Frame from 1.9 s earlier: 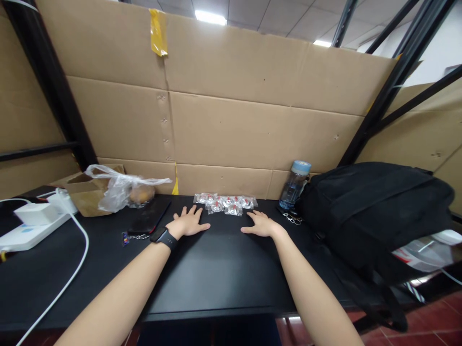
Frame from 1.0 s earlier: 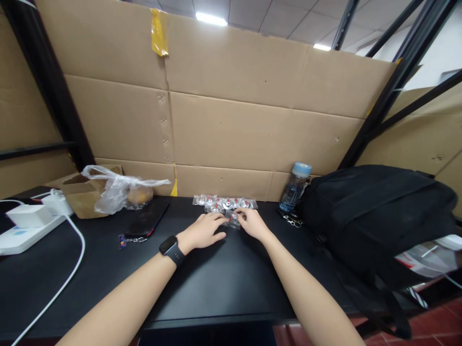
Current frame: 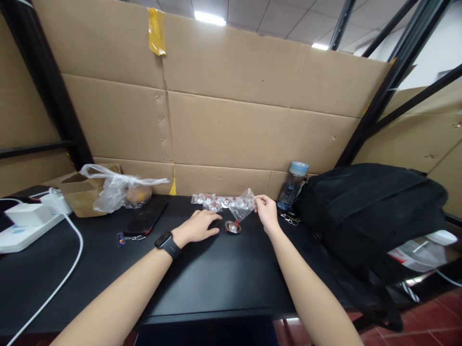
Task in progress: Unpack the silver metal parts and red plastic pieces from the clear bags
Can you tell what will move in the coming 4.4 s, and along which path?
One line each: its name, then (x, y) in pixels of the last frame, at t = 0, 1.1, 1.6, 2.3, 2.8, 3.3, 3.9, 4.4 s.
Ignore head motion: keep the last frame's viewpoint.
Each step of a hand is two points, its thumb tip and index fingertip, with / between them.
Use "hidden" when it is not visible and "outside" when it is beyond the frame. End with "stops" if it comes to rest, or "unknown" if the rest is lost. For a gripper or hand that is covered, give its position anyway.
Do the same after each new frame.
small clear plastic bag: (243, 205) (184, 203) stops
silver metal disc: (232, 226) (234, 224) (232, 214) (238, 212) (247, 220) hidden hidden hidden
silver metal disc: (234, 229) (234, 229) (234, 229) (234, 229) (234, 229) (228, 222) (235, 223) (250, 221)
small red plastic piece: hidden (238, 222) (232, 221) (221, 220) (212, 232) (214, 237) stops
small red plastic piece: hidden hidden (230, 228) (230, 228) (230, 228) (228, 228) (217, 221) (215, 230)
left hand: (220, 229)/(224, 219) (175, 207)/(177, 204) (226, 220)/(228, 217) (222, 220)/(222, 223) (215, 229)/(214, 230) (224, 222)/(228, 223) (216, 219)/(214, 220) (215, 233)/(212, 230)
right hand: (256, 198)/(253, 201) (238, 233)/(233, 219) (231, 222)/(231, 207) (236, 220)/(237, 208) (240, 231)/(236, 220) (231, 221)/(229, 220) (237, 219)/(236, 217) (253, 217)/(251, 216)

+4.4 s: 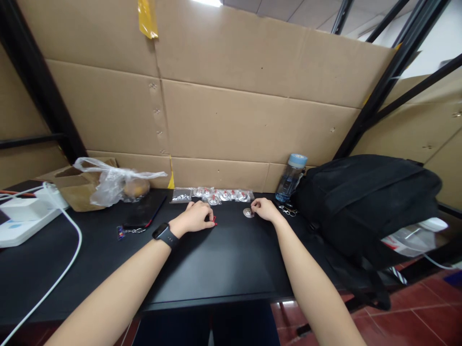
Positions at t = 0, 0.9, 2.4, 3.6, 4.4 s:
small clear plastic bag: (214, 199) (214, 199) (230, 212) (185, 191) (183, 191)
left hand: (214, 224)/(211, 222) (217, 230)/(212, 229) (221, 218)/(222, 219) (180, 197)/(186, 196) (209, 206)/(211, 206)
right hand: (252, 209)/(250, 208) (251, 215)/(251, 211) (237, 200)/(235, 207) (234, 200)/(232, 200) (224, 211)/(225, 202)

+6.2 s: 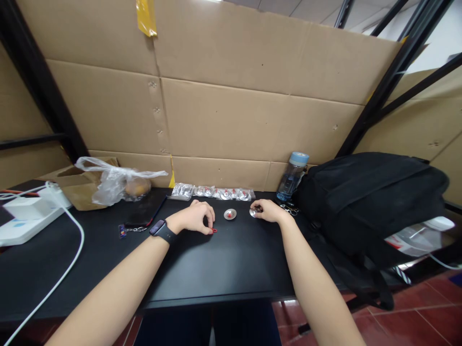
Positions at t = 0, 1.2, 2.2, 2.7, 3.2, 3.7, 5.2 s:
silver metal disc: (230, 214) (227, 215) (227, 216) (256, 209) (256, 212) (256, 211) hidden
small red plastic piece: (230, 215) (229, 220) (217, 223) (212, 225) (210, 230) (210, 230) hidden
left hand: (211, 232)/(211, 231) (224, 218)/(226, 218) (220, 217)/(219, 219) (212, 223)/(211, 226) (206, 208)/(208, 203) (186, 201)/(185, 197) (213, 214)/(219, 210)
right hand: (256, 215)/(251, 210) (227, 215)/(225, 216) (230, 216)/(226, 216) (260, 206)/(256, 203) (255, 211)/(255, 206) (254, 209)/(254, 205) (230, 210)/(229, 208)

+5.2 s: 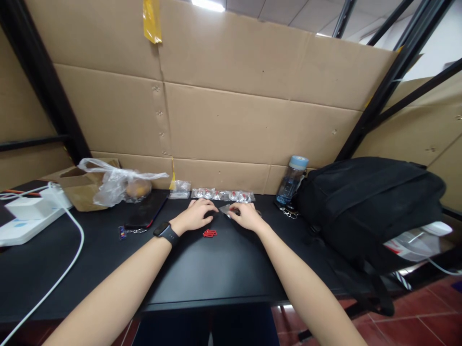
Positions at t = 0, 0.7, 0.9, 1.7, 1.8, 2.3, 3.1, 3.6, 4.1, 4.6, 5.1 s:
small clear plastic bag: (226, 210) (232, 212) (233, 209) (234, 196) (234, 197) (232, 198) (221, 198) (181, 187) stops
silver metal disc: hidden hidden hidden (232, 213) (232, 213) (232, 213) (232, 213) (231, 214) (232, 204) (231, 204) (246, 201)
small red plastic piece: hidden hidden hidden hidden hidden hidden hidden hidden hidden (229, 206) (222, 214)
left hand: (213, 217)/(219, 213) (220, 222)/(224, 217) (219, 221)/(223, 216) (225, 210)/(236, 204) (226, 211)/(235, 206) (225, 212)/(229, 215) (216, 203)/(219, 205) (187, 198)/(186, 196) (213, 206)/(215, 201) (227, 210)/(226, 207) (218, 216)/(218, 217)
right hand: (230, 212)/(229, 211) (238, 202)/(238, 204) (242, 196)/(244, 200) (244, 191)/(242, 195) (243, 191)/(240, 196) (232, 203)/(236, 198) (233, 204)/(234, 199) (232, 222)/(227, 209) (230, 210)/(230, 198) (228, 214)/(229, 197) (239, 210)/(239, 196)

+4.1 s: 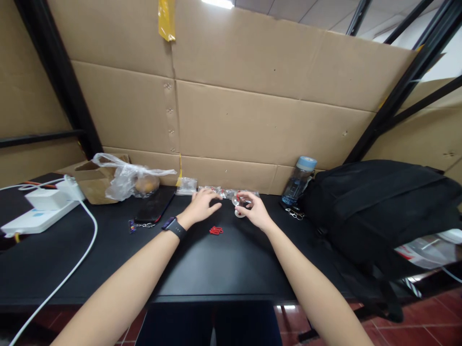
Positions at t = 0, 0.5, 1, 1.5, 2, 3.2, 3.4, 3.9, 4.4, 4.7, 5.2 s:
silver metal disc: (239, 203) (238, 203) (253, 200) (260, 213) hidden (262, 215) hidden hidden hidden hidden hidden
silver metal disc: (240, 212) (240, 212) (240, 212) (240, 212) (243, 213) (260, 206) (266, 212) (264, 213) (262, 213) hidden hidden
small red plastic piece: hidden (236, 205) (228, 212) (216, 228) (216, 230) hidden hidden hidden hidden hidden hidden
small red plastic piece: hidden hidden (240, 213) (240, 213) hidden (219, 226) (217, 229) (215, 234) (215, 234) (215, 234) hidden
left hand: (220, 204)/(221, 200) (234, 208)/(233, 205) (225, 214)/(224, 215) (214, 226)/(214, 228) (221, 215)/(221, 217) (220, 225)/(221, 225) (216, 227)/(217, 228) (223, 226)/(219, 230) (222, 220)/(215, 227) (221, 218)/(214, 221) (221, 218)/(217, 220)
right hand: (236, 208)/(237, 197) (235, 212)/(236, 196) (245, 209)/(246, 195) (260, 219)/(259, 209) (245, 214)/(241, 212) (256, 202)/(252, 201) (264, 207)/(262, 207) (258, 217)/(260, 211) (256, 216)/(259, 212) (255, 214)/(259, 210) (247, 210)/(246, 204)

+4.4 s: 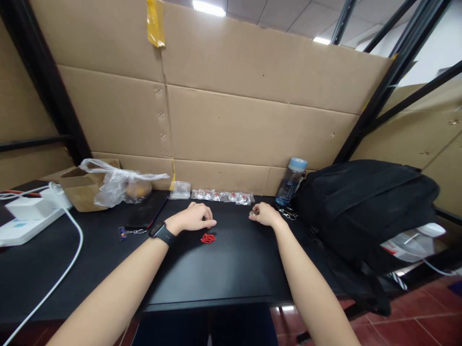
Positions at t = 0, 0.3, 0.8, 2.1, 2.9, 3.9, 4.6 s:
small clear plastic bag: (243, 199) (243, 199) (239, 202) (240, 198) (233, 202) (181, 187) (181, 187)
left hand: (216, 223)/(208, 230) (215, 220)/(208, 224) (214, 221)/(211, 222) (219, 216)/(228, 208) (229, 214)/(233, 214) (181, 201)/(187, 192) (197, 196)/(200, 193)
right hand: (250, 217)/(253, 213) (249, 215)/(254, 211) (241, 212)/(240, 205) (249, 192)/(247, 195) (235, 201)/(241, 190) (242, 218)/(234, 208) (235, 209)/(234, 210)

